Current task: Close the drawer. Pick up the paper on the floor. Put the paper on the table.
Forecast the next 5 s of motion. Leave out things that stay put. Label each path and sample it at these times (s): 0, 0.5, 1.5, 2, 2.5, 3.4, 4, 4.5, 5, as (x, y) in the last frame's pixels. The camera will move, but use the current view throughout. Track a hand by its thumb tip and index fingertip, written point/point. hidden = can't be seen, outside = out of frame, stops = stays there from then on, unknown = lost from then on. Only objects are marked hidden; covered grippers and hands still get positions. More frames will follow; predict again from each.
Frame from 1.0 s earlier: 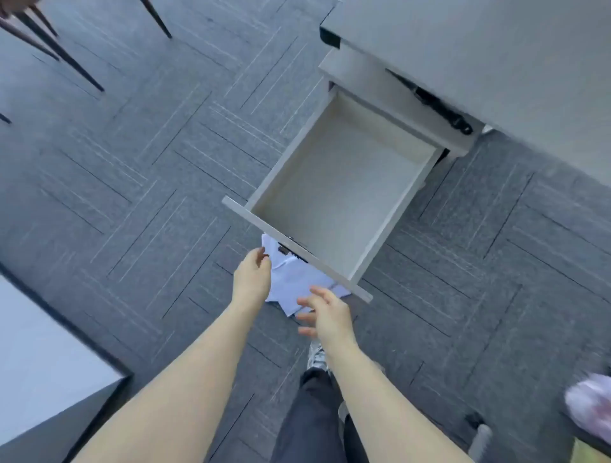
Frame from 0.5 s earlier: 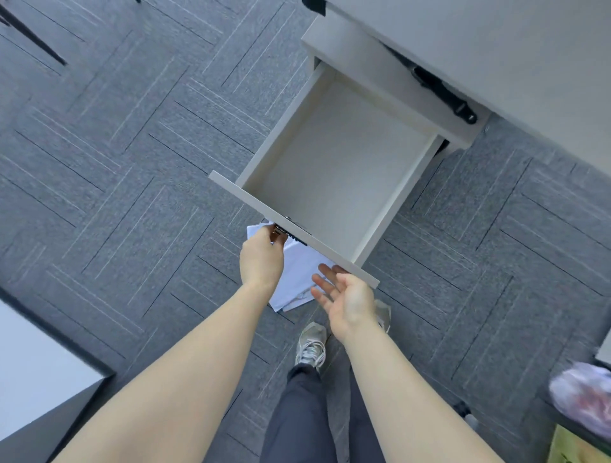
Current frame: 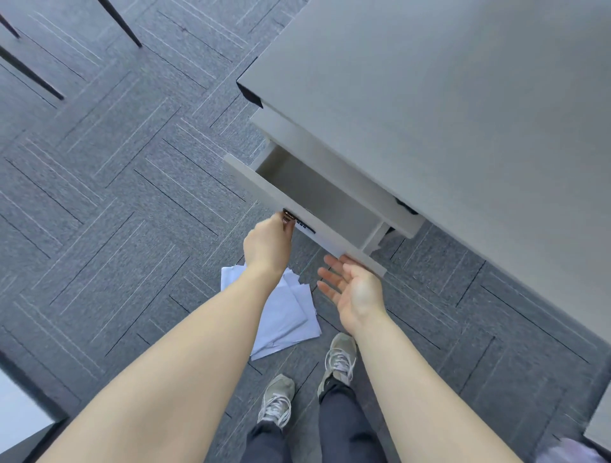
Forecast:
light grey cabinet drawer: (307, 210) (337, 185) (325, 221) (325, 221) (325, 221) (325, 221) (325, 221) hidden hidden
stack of white paper sheets: (279, 312) (279, 312) (279, 312) (279, 312) (273, 293) (269, 236) outside outside outside
left hand: (288, 218)/(283, 224) (317, 185)/(304, 189) (215, 278)/(220, 292) (228, 300)/(218, 305) (247, 298)/(239, 294) (182, 293)/(192, 276) outside outside outside
right hand: (342, 266)/(335, 256) (367, 228)/(364, 220) (303, 282)/(303, 276) (288, 336)/(295, 345) (279, 311)/(289, 312) (266, 302)/(279, 283) unknown

